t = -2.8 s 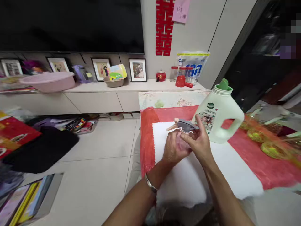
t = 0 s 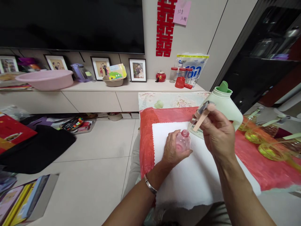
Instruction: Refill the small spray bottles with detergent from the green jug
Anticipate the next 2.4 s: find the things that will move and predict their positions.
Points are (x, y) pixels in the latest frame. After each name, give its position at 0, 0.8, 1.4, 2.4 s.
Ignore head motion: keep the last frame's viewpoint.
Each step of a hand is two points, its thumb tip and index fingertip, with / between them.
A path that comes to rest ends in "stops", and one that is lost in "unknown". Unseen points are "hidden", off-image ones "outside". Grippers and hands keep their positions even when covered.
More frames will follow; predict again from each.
grey spray trigger head with tube: (203, 111) (173, 118) (165, 125) (166, 125)
green detergent jug: (220, 108) (220, 108) (220, 108) (216, 117)
left hand: (191, 152)/(181, 131) (194, 157)/(184, 133) (192, 156)/(183, 133) (190, 154)/(183, 133)
right hand: (202, 117)/(204, 106) (174, 122)/(176, 122) (168, 123)/(170, 123) (227, 127)/(229, 122)

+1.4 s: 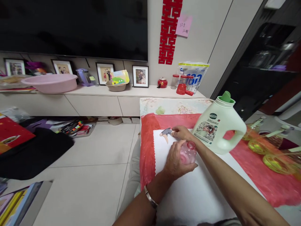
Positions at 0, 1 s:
right hand: (170, 130)/(171, 130) (230, 137)/(232, 131)

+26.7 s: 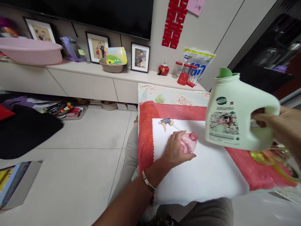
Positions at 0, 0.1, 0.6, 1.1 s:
green detergent jug: (238, 113) (226, 110) (195, 108) (195, 107)
right hand: (252, 117)/(256, 114) (238, 115)/(241, 112) (203, 113)/(204, 110) (200, 127)/(199, 126)

